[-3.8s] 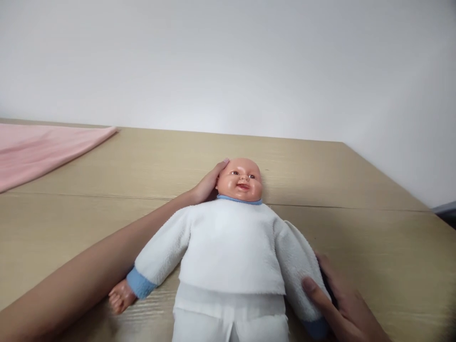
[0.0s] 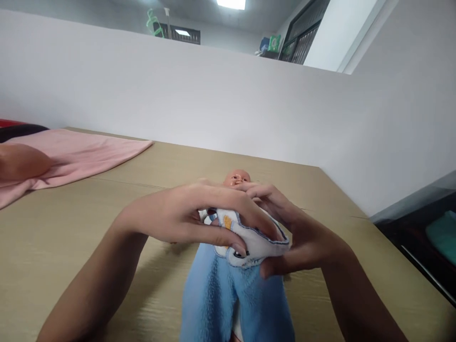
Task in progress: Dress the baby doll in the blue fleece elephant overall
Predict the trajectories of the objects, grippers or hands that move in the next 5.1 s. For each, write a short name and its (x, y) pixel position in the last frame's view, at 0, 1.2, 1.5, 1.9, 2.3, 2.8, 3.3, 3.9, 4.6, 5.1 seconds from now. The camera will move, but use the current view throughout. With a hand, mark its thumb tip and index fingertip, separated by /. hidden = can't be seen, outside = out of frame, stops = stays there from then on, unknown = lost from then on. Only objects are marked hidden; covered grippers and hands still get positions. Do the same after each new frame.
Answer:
blue fleece elephant overall: (239, 280) (245, 246) (249, 233) (249, 231) (255, 223) (258, 217) (259, 213) (272, 293) outside (230, 341)
left hand: (238, 250)/(272, 239) (250, 213)/(247, 206) (238, 250)/(253, 235) (246, 207)/(254, 207) (243, 200)/(223, 209) (249, 191)/(242, 204) (250, 200)/(236, 210) (253, 274)/(247, 208) outside/(196, 293) (203, 322)/(206, 279)
right hand: (258, 286)/(241, 201) (255, 242)/(259, 235) (258, 216)/(243, 211) (269, 223)/(248, 206) (265, 206)/(245, 196) (285, 201)/(256, 195) (283, 228)/(249, 209) (254, 264)/(254, 255) outside (231, 323)/(226, 304)

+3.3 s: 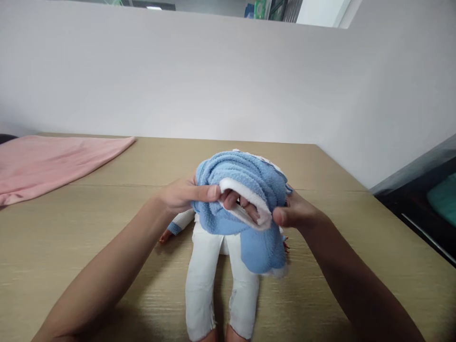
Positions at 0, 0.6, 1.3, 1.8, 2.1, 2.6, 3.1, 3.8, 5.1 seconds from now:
blue fleece elephant overall: (242, 204) (264, 292) outside (230, 334) (231, 331) outside outside (225, 310) (221, 292)
left hand: (226, 190)/(220, 202) (241, 272)/(232, 198) outside/(191, 291) (200, 319)/(201, 275) (201, 323)/(200, 273) (192, 336)/(199, 318) (192, 332)/(199, 292) (193, 307)/(205, 287) (181, 283)/(188, 261)
right hand: (269, 221)/(234, 199) (243, 262)/(242, 251) outside (231, 315)/(225, 297) (230, 317)/(234, 312) (224, 339)/(219, 307) (227, 331)/(218, 289) (224, 308)/(224, 298) (224, 304)/(220, 270)

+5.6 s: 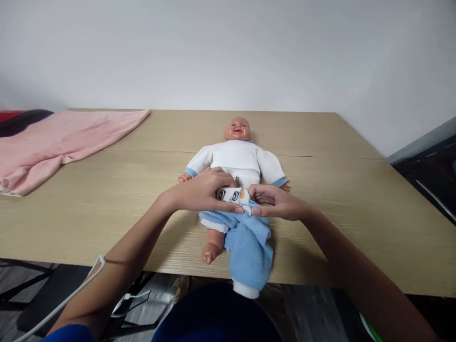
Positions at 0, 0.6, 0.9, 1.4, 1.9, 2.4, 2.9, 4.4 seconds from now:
blue fleece elephant overall: (241, 233) (242, 228) (239, 218) (243, 217) (247, 219) (246, 216) (244, 207) (251, 209)
left hand: (243, 211)/(232, 195) (253, 206)/(252, 204) (258, 183)/(254, 188) (246, 209)/(250, 201) (249, 205)/(253, 206) (238, 211)/(244, 206) (222, 217)/(243, 208) (255, 214)/(263, 211)
right hand: (251, 214)/(251, 205) (265, 210)/(263, 207) (268, 221)/(264, 210) (269, 213)/(267, 208) (269, 220)/(273, 220) (265, 213)/(261, 215) (271, 204)/(257, 198) (273, 210)/(274, 206)

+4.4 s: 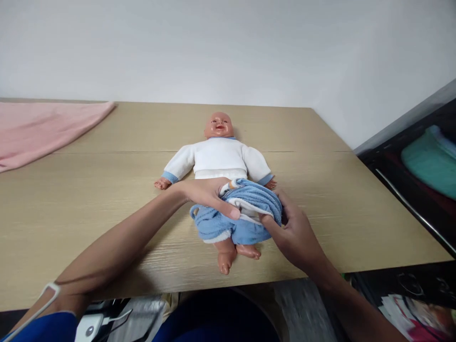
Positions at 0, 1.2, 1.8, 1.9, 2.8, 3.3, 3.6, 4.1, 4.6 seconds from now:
blue fleece elephant overall: (239, 214) (246, 249) (249, 244) (250, 242) (237, 223) (232, 222) (233, 216) (232, 206) (228, 195)
left hand: (243, 221)/(251, 214) (236, 241)/(238, 227) (248, 238)/(250, 219) (252, 238)/(251, 217) (244, 221)/(241, 214) (222, 218)/(210, 202) (213, 226)/(206, 213) (202, 184)/(202, 184) (205, 164)/(203, 170)
right hand: (260, 212)/(261, 208) (258, 259)/(262, 257) (262, 249)/(265, 242) (258, 244)/(267, 237) (259, 222)/(257, 212) (263, 209)/(261, 203) (251, 184)/(250, 187) (242, 181)/(245, 181) (240, 163)/(244, 166)

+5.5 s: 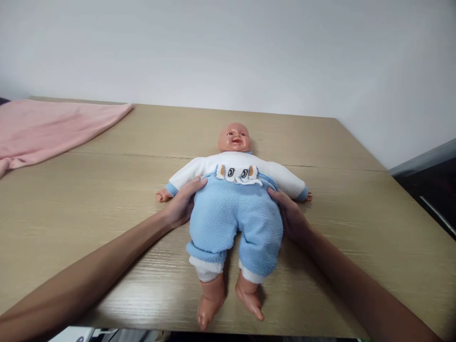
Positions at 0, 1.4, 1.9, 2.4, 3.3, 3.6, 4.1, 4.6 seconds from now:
left hand: (210, 178)/(213, 183) (214, 185)/(220, 185) (213, 187)/(218, 190) (204, 179)/(206, 181) (210, 186)/(211, 187) (208, 178)/(213, 182) (213, 182)/(213, 189) (210, 197)/(211, 192)
right hand: (265, 186)/(256, 182) (271, 183)/(257, 184) (273, 184)/(265, 183) (277, 185)/(268, 184) (263, 181)/(265, 188) (271, 174)/(263, 176) (274, 173)/(269, 179) (268, 195)/(266, 194)

